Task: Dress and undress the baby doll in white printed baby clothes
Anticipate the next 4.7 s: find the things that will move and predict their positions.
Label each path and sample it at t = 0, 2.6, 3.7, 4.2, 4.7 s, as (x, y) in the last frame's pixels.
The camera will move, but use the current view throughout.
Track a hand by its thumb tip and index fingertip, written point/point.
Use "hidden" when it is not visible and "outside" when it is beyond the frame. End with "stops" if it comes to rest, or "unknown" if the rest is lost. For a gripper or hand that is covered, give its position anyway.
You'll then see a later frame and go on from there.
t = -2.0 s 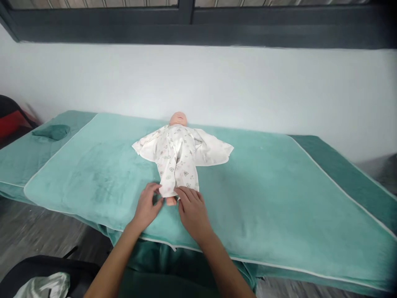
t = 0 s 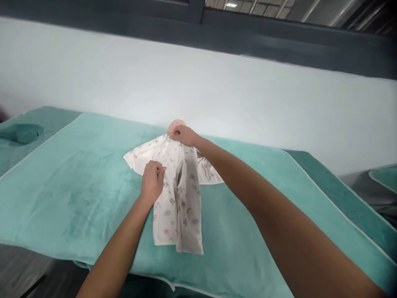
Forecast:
white printed baby shirt: (171, 155) (171, 155) (180, 157) (178, 159) (176, 159)
white printed baby pants: (178, 197) (181, 194) (180, 208) stops
left hand: (164, 168)/(163, 172) (156, 184)/(158, 184) (134, 163)/(132, 162) (136, 162)/(134, 163) (133, 168)/(130, 163)
right hand: (170, 136)/(176, 137) (190, 193)/(187, 191) (220, 157)/(218, 160) (189, 186)/(190, 186) (177, 161)/(176, 165)

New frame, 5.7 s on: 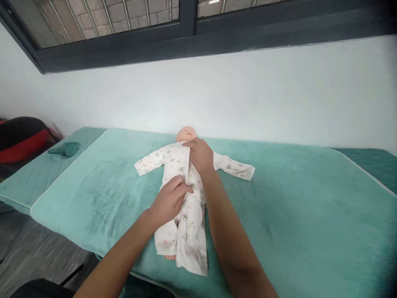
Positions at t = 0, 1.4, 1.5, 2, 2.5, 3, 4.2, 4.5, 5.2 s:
left hand: (182, 190)/(193, 194) (184, 141)/(186, 142) (183, 142)/(185, 142) (185, 142)/(184, 139) (184, 143)/(188, 143) (181, 144)/(187, 144) (183, 154)/(184, 153) (183, 153)/(182, 155) (184, 151)/(182, 157)
right hand: (192, 148)/(181, 146) (185, 141)/(185, 141) (184, 142)/(185, 142) (182, 148)/(184, 143) (191, 146)/(188, 143) (192, 146)/(187, 148) (185, 158)/(187, 158) (186, 158)/(186, 160) (189, 155)/(188, 154)

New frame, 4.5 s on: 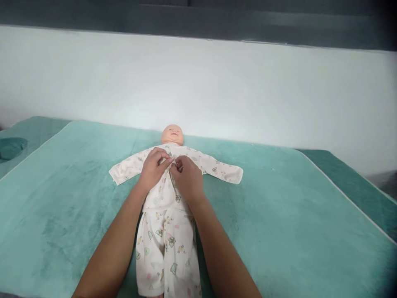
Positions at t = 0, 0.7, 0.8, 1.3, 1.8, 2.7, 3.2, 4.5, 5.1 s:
left hand: (171, 158)/(170, 161) (172, 156)/(170, 163) (172, 156)/(169, 163) (176, 157)/(170, 166) (172, 161)/(165, 168) (176, 177)/(175, 180) (176, 176)/(177, 177) (174, 179)/(174, 169) (175, 179)/(175, 159)
right hand: (174, 165)/(175, 167) (179, 162)/(178, 160) (178, 162)/(177, 160) (173, 169)/(174, 160) (181, 171)/(178, 164) (179, 184)/(181, 190) (179, 179)/(181, 183) (172, 185)/(178, 181) (171, 184)/(179, 182)

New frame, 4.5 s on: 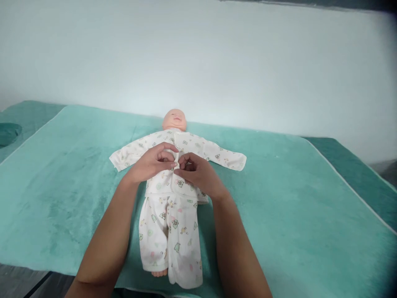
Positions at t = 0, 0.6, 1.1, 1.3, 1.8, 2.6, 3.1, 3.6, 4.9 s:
left hand: (177, 164)/(176, 154) (178, 164)/(178, 144) (177, 165)/(178, 149) (176, 169)/(180, 159) (174, 163)/(170, 173) (169, 151)/(167, 156) (153, 190)/(154, 188) (144, 196)/(148, 193) (100, 161)/(103, 147)
right hand: (175, 170)/(181, 167) (174, 169)/(182, 168) (174, 169)/(182, 168) (178, 163)/(181, 167) (195, 152)/(194, 152) (182, 162)/(177, 149) (182, 164)/(181, 150) (200, 202)/(195, 193) (243, 163)/(246, 155)

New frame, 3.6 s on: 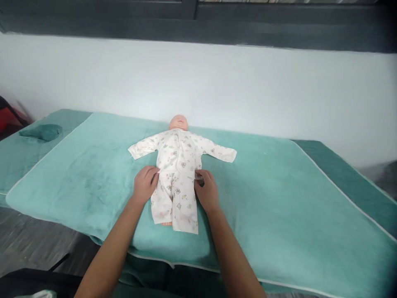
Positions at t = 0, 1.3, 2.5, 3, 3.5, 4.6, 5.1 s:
left hand: (156, 174)/(159, 172) (122, 151)/(125, 141) (125, 150)/(129, 145) stops
right hand: (198, 181)/(195, 174) (235, 156)/(238, 150) (202, 184)/(200, 185) (167, 223)/(163, 217) (159, 228)/(154, 236) unknown

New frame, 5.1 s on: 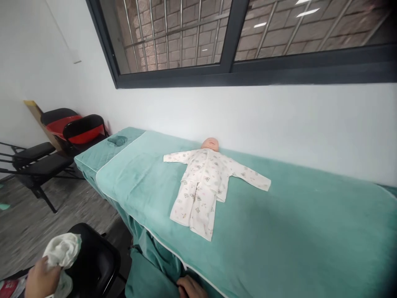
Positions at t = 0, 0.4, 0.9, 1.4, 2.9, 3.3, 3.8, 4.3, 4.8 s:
white printed baby shirt: (208, 170) (208, 170) (208, 170) (208, 170) (206, 159) stops
white baby garment with teal print: hidden hidden (205, 203) (267, 206) (274, 202) stops

